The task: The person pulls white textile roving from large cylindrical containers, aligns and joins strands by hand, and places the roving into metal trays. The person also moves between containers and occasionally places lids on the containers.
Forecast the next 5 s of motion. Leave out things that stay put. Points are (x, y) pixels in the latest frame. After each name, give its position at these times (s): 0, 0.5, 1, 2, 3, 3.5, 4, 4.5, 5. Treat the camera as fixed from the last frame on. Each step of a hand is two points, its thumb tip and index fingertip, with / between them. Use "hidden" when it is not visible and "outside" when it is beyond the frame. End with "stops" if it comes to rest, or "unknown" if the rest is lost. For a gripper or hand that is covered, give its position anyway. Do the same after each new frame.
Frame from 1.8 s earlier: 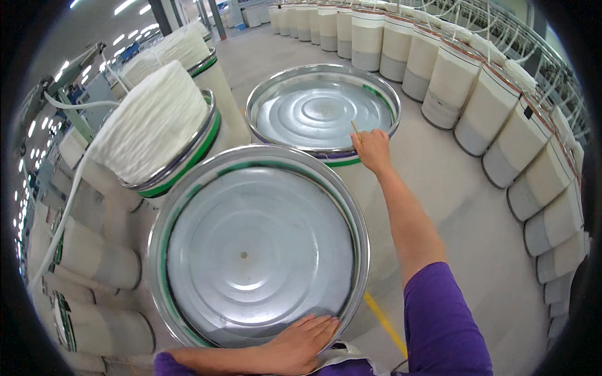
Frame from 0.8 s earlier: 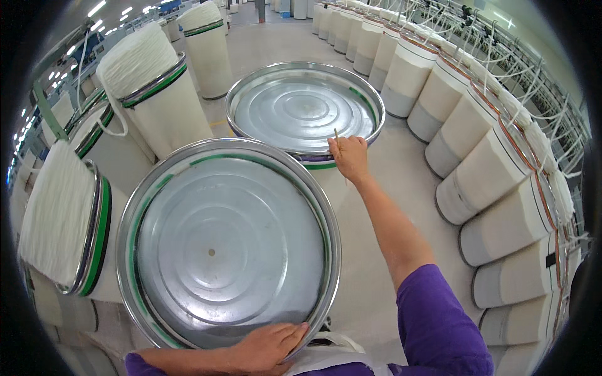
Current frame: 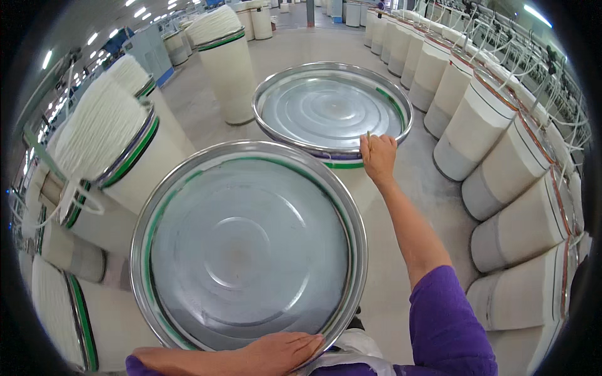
empty white can with metal top and green band: (248, 250) (285, 133) (286, 116) (342, 207) (341, 99) (319, 67) (322, 44) (323, 28) (318, 20)
empty white can with metal top and green band: (333, 115) (341, 81) (348, 72) (356, 97) (368, 80) (359, 55) (353, 38) (347, 25) (340, 17)
thin wooden stick: (369, 141) (370, 96) (370, 71) (375, 75) (368, 68) hidden hidden hidden hidden
left hand: outside/(316, 347) (335, 206)/(351, 186) (330, 154)/(335, 143) (355, 210)/(323, 207) (378, 121)/(363, 105) (359, 88)/(358, 78) (351, 61)/(350, 54) (347, 42)/(344, 35) (337, 29)/(336, 26)
right hand: (360, 143)/(364, 153) (368, 92)/(372, 99) (367, 71)/(371, 75) (365, 66)/(368, 68) (365, 71)/(370, 74) (380, 57)/(381, 62) (370, 42)/(372, 45) (356, 30)/(358, 32) (347, 20)/(350, 22)

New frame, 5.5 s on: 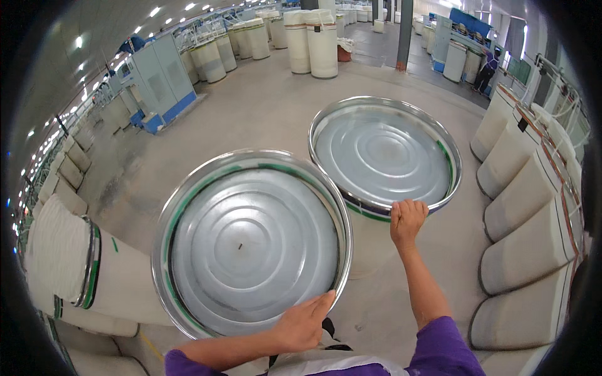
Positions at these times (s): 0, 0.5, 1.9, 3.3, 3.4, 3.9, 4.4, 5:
empty white can with metal top and green band: (252, 246) (324, 122) hidden hidden hidden hidden hidden hidden
empty white can with metal top and green band: (384, 162) (397, 98) hidden hidden hidden hidden hidden hidden
left hand: (315, 321)/(330, 290) (363, 171)/(374, 154) (269, 150)/(267, 153) (160, 155)/(161, 159) (159, 162)/(160, 165) (128, 175)/(128, 178) (112, 185)/(113, 187) (86, 205)/(87, 208)
right hand: (396, 202)/(399, 208) (411, 117)/(414, 122) (356, 73)/(356, 72) (163, 125)/(165, 126) (147, 129)/(149, 130) (141, 143)/(144, 142) (104, 161)/(106, 162) (99, 175)/(100, 174)

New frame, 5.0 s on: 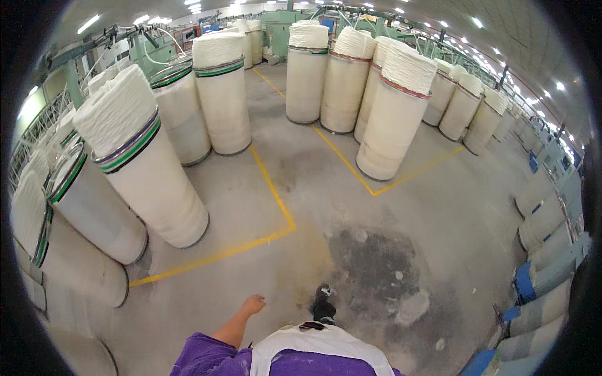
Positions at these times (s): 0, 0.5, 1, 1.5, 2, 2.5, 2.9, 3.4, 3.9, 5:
left hand: (263, 305)/(262, 302) (268, 255)/(267, 255) (275, 160)/(273, 163) (269, 138)/(268, 139) (257, 110)/(256, 112) (250, 93)/(249, 95) (247, 85)/(246, 88) (245, 67)/(245, 68) (245, 71)/(245, 72) (268, 57)/(267, 58)
right hand: (369, 357)/(372, 355) (365, 181)/(364, 188) (350, 173)/(351, 176) (320, 106)/(322, 110) (284, 83)/(285, 87) (274, 70)/(275, 75) (277, 69)/(279, 72) (281, 65)/(282, 66) (298, 38)/(300, 39) (298, 37)/(300, 38)

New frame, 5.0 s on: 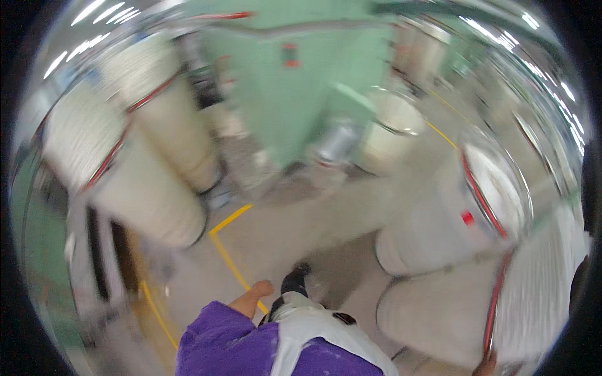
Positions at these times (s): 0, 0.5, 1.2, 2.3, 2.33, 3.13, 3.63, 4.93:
long white roving strand: hidden hidden hidden (578, 259) hidden (553, 139) (540, 115) (525, 173)
left hand: (272, 293)/(268, 291) (308, 224)/(309, 221) (465, 165)/(461, 147) (478, 139)/(478, 143) (473, 143)/(473, 146) (508, 159)/(515, 164) (514, 105)/(524, 117) (517, 144)/(516, 162)
right hand: (487, 349)/(490, 347) (458, 342)/(458, 347) (420, 371)/outside unknown

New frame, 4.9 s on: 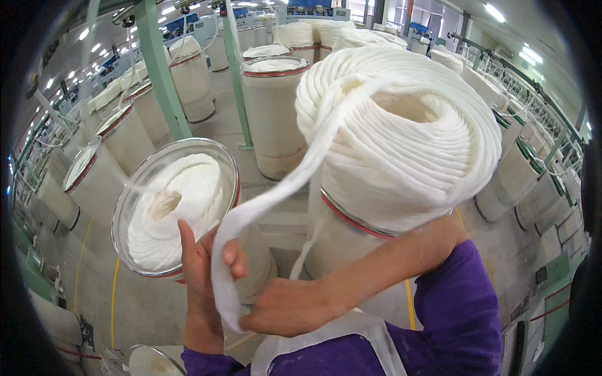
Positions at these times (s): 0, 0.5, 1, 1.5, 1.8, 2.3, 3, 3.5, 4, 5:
thin wooden stick: hidden hidden (300, 298) (264, 291) (291, 287) (348, 288) (307, 266) (305, 263) (315, 276) (294, 271)
long white roving strand: (259, 205) (328, 226) (290, 264) (282, 242) (302, 236) (293, 237) (310, 216) (307, 210) (303, 221) (304, 219)
short white roving tail: (220, 229) (220, 229) (220, 229) (220, 229) (220, 229) (228, 228) (242, 255) (243, 254) (237, 250) (240, 248)
left hand: (186, 231)/(236, 231) (281, 298)/(284, 288) (275, 323)/(269, 317) (257, 306)/(264, 293) (265, 287)/(273, 278) (225, 229)/(235, 228) (259, 268)/(271, 265) (258, 262)/(269, 256) (260, 264)/(265, 245) (258, 252)/(266, 241)
right hand: (270, 332)/(263, 319) (361, 176)/(345, 164) (297, 302)/(298, 301) (259, 300)/(265, 301) (282, 297)/(292, 301) (333, 250)/(326, 258) (285, 256)/(284, 252) (279, 264)/(283, 249) (294, 283)/(302, 292) (295, 287)/(288, 279)

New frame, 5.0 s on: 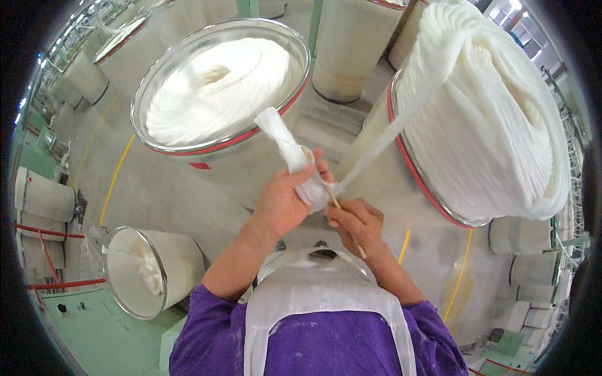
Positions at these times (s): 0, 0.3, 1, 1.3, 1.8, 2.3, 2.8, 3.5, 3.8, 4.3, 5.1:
thin wooden stick: (336, 203) (341, 204) (341, 179) (342, 179) (344, 187) (341, 190) (348, 201) (319, 214) (384, 249) (436, 274) (504, 211)
long white roving strand: (376, 149) (377, 134) (375, 133) (376, 140) (376, 139) (374, 142) (373, 143) (367, 151) (345, 168) (284, 176) hidden
short white roving tail: (290, 150) (283, 143) (277, 137) (274, 143) (266, 137) (259, 137) (260, 132) (264, 131) (246, 148) hidden hidden
left hand: (306, 165)/(317, 155) (297, 158)/(305, 158) (297, 155)/(296, 142) (290, 150)/(290, 133) (288, 139)/(294, 128) (283, 131)/(289, 122) (274, 126)/(296, 129) (271, 128)/(290, 140) (240, 154)/(259, 155) (332, 221)/(333, 223) (476, 183)/(472, 182)
right hand: (328, 222)/(326, 210) (341, 225)/(337, 208) (360, 192)/(366, 190) (355, 189)/(360, 191) (353, 196)/(358, 197) (348, 200)/(353, 199) (361, 211)/(368, 208) (309, 233)/(305, 212) (367, 252)/(364, 234) (456, 256)/(440, 255) (511, 198)/(500, 200)

